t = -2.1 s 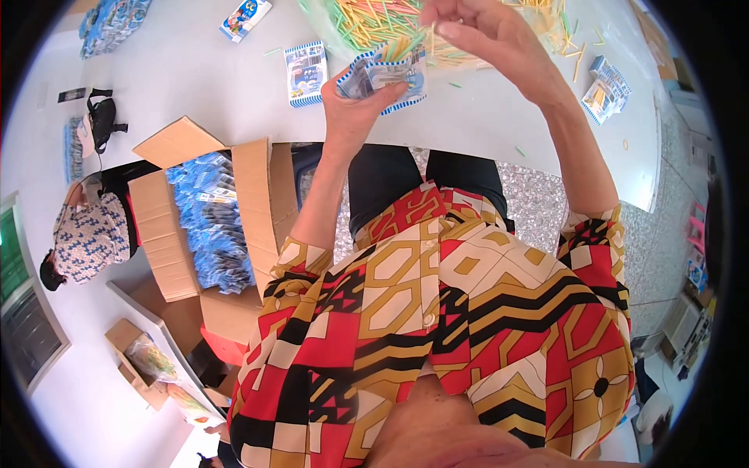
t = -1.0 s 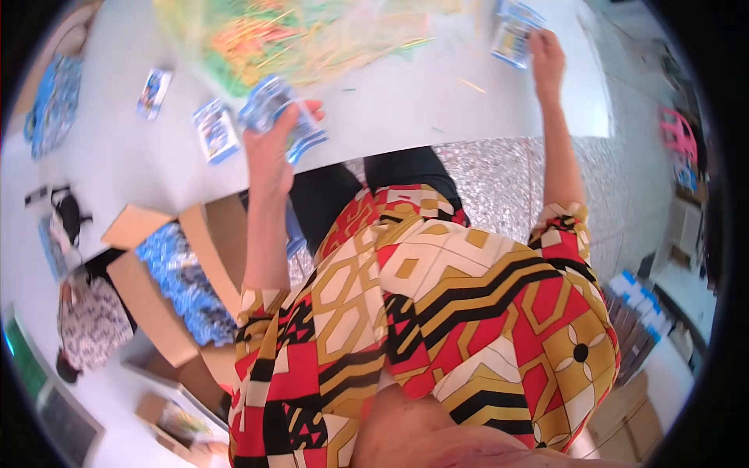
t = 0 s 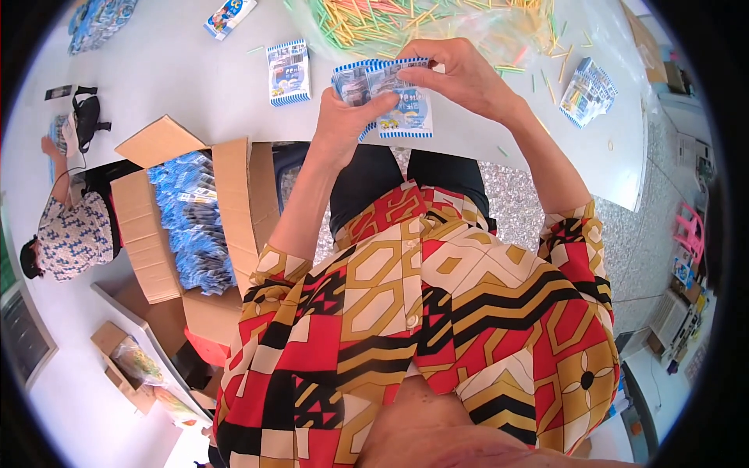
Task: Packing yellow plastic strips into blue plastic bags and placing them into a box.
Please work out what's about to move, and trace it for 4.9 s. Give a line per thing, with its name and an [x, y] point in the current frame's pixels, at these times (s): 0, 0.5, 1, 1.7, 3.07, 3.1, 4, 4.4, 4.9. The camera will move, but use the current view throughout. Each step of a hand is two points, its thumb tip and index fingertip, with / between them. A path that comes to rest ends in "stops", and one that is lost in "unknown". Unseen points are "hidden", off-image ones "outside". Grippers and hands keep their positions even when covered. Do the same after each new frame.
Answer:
stack of empty blue plastic bags: [352, 87] [357, 89] [345, 90] [346, 93] [366, 115] [367, 113] [377, 117] [387, 96] [370, 107]
blue and white plastic bag: [401, 99] [399, 99] [390, 95] [397, 101] [405, 124] [405, 124] [430, 142] [426, 109] [415, 109]
left hand: [393, 96]/[390, 77] [396, 102]/[391, 80] [383, 101]/[373, 81] [386, 104]/[377, 84] [398, 126]/[390, 112] [398, 124]/[390, 110] [410, 134]/[402, 106] [408, 107]/[408, 96] [405, 117]/[404, 106]
right hand: [402, 77]/[403, 72] [405, 82]/[408, 79] [411, 78]/[402, 56] [415, 84]/[413, 60] [426, 106]/[424, 100] [428, 107]/[423, 100] [430, 120]/[428, 104] [427, 101]/[427, 89] [411, 105]/[408, 91]

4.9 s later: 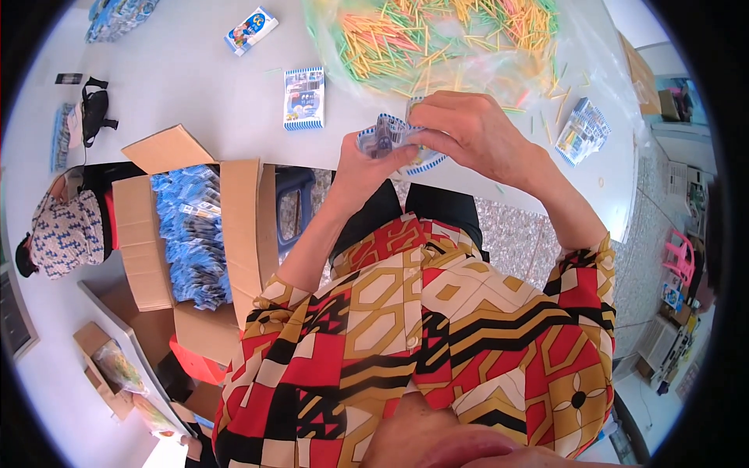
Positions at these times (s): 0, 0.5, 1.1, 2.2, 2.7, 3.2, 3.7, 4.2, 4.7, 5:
stack of empty blue plastic bags: [380, 138] [373, 149] [321, 137] [329, 133] [332, 133] [331, 135] [337, 131] [360, 117] stops
blue and white plastic bag: [423, 143] [411, 147] [362, 121] [375, 119] [377, 120] [376, 122] [381, 119] [400, 109] stops
left hand: [412, 149]/[412, 140] [397, 154]/[395, 149] [357, 136]/[341, 113] [366, 134]/[350, 111] [369, 135]/[355, 111] [367, 135]/[354, 113] [375, 131]/[366, 118] [391, 124]/[386, 113] stops
right hand: [420, 138]/[418, 125] [409, 140]/[410, 132] [429, 97]/[429, 91] [394, 65]/[392, 61] [408, 65]/[407, 63] [401, 71]/[398, 68] [430, 67]/[436, 65] [443, 52]/[447, 53] [442, 50]/[440, 53] [425, 73]/[424, 68]

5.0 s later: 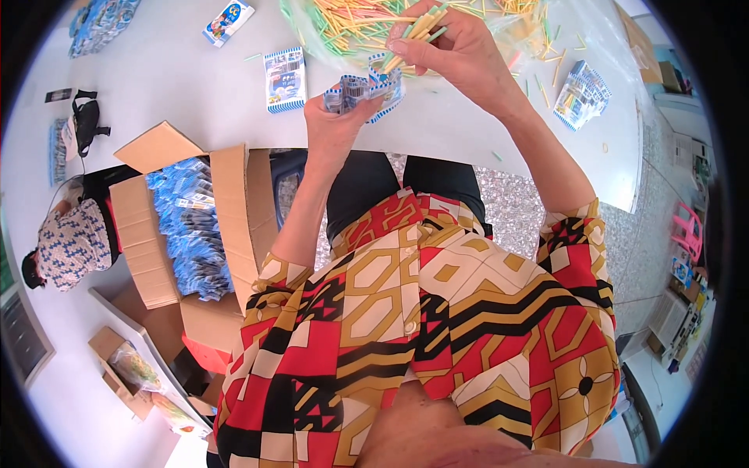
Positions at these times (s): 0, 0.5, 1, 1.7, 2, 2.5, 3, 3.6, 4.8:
stack of empty blue plastic bags: [345, 96] [357, 86] [359, 80] [365, 63] [369, 65] [372, 74] [361, 88] [366, 81] [337, 98]
blue and white plastic bag: [385, 84] [391, 82] [399, 66] [399, 55] [406, 59] [418, 74] [498, 96] [574, 99] [577, 98]
bunch of yellow and green plastic strips: [413, 39] [406, 35] [398, 49] [399, 42] [402, 46] [407, 53] hidden hidden hidden
left hand: [376, 98]/[374, 89] [379, 92]/[375, 87] [389, 88]/[380, 76] [386, 71]/[382, 65] [390, 72]/[387, 65] [401, 85]/[394, 69] [381, 82]/[387, 79] [385, 74]/[392, 75] [378, 104]/[372, 85]
right hand: [398, 43]/[397, 38] [396, 49]/[400, 38] [400, 17]/[389, 24] outside/[373, 4] [390, 3]/[370, 1] [424, 49]/[412, 45] [499, 90]/[495, 81] [588, 93]/[595, 87] [386, 88]/[395, 87]

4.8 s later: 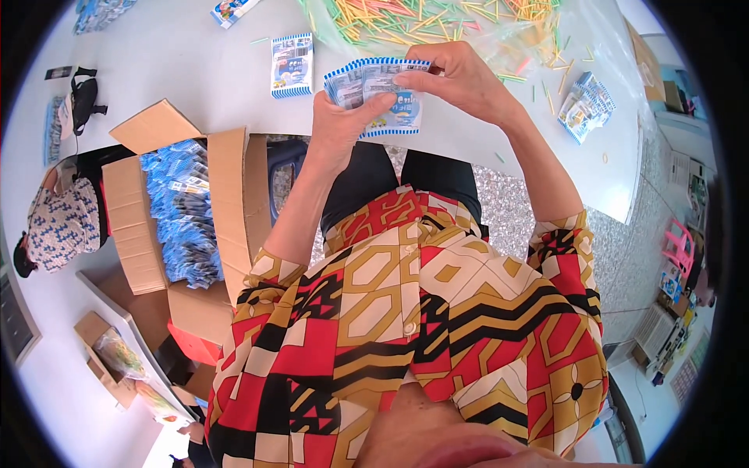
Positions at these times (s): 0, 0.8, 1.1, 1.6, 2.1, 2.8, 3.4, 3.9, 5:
stack of empty blue plastic bags: [349, 88] [349, 100] [344, 104] [358, 115] [362, 136] [300, 127] [308, 122] [323, 121] [327, 118]
blue and white plastic bag: [393, 97] [388, 113] [385, 115] [394, 132] [397, 149] [340, 119] [350, 115] [362, 116] [366, 118]
left hand: [391, 98]/[386, 78] [386, 116]/[377, 99] [388, 120]/[376, 98] [395, 134]/[388, 121] [393, 151]/[390, 138] [345, 132]/[322, 104] [350, 126]/[330, 98] [362, 132]/[345, 102] [368, 129]/[353, 104]
right hand: [400, 82]/[409, 83] [408, 98]/[396, 77] [411, 99]/[403, 78] [411, 123]/[408, 114] [410, 150]/[400, 139] [420, 93]/[407, 86] [451, 4]/[451, 2] [452, 22]/[450, 6] [451, 61]/[441, 45]

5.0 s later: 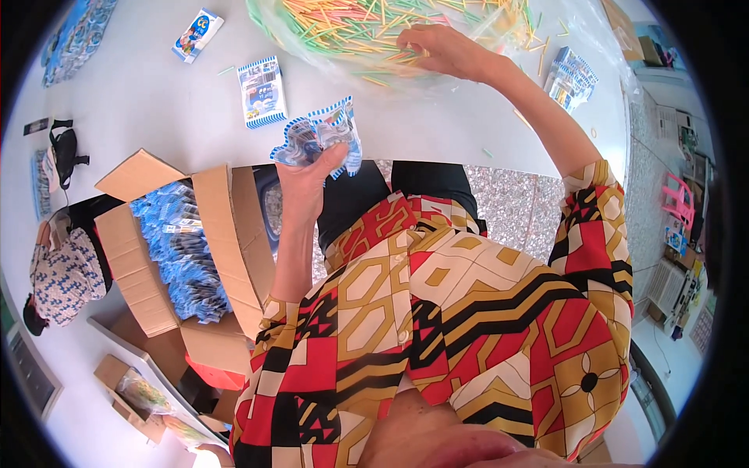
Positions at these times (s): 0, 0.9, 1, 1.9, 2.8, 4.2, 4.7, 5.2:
stack of empty blue plastic bags: [300, 142] [300, 139] [301, 138] [301, 134] [314, 105] [345, 69] [348, 64] [347, 50]
blue and white plastic bag: [338, 135] [337, 132] [341, 131] [352, 125] [361, 99] [397, 60] [400, 58] [394, 42]
bunch of yellow and green plastic strips: [405, 56] [387, 39] [386, 39] [394, 32] [431, 16] [412, 11] [394, 15] [387, 30]
left hand: [342, 146]/[323, 123] [345, 144]/[324, 117] [347, 143]/[326, 116] [348, 141]/[325, 112] [359, 111]/[344, 92] [385, 78]/[377, 64] [389, 72]/[380, 56] [388, 58]/[378, 42]
right hand: [416, 59]/[403, 45] [398, 45]/[395, 32] [397, 44]/[394, 34] [399, 35]/[401, 33] [432, 12]/[431, 10] [412, 13]/[406, 10] [400, 18]/[401, 9] outside

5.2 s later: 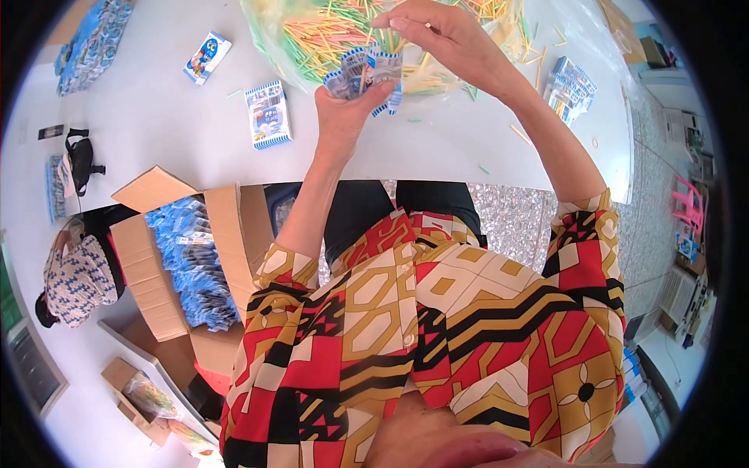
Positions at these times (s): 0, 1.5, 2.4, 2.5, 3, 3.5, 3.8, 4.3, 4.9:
stack of empty blue plastic bags: [351, 76] [369, 101] [341, 115] [342, 118] [280, 127] [284, 136] [292, 136] [304, 135] [309, 133]
blue and white plastic bag: [387, 78] [546, 102] stops
blue and white plastic bag: hidden hidden [383, 119] [382, 121] [324, 122] [329, 129] [339, 131] [347, 128] [353, 128]
single yellow plastic strip: hidden [400, 147] [393, 140] [392, 140] [389, 137] hidden hidden hidden hidden
left hand: [389, 84]/[380, 68] [381, 94]/[391, 90] [376, 118]/[373, 105] [378, 124]/[374, 110] [321, 124]/[301, 108] [327, 133]/[306, 116] [335, 134]/[314, 116] [345, 131]/[329, 115] [351, 132]/[335, 114]
right hand: [400, 26]/[383, 22] [559, 97]/[558, 89] [389, 101]/[392, 96] [388, 107]/[388, 99] [400, 138]/[401, 126] [406, 83]/[411, 82] [415, 29]/[417, 27] [366, 42]/[373, 35] [353, 42]/[360, 39]

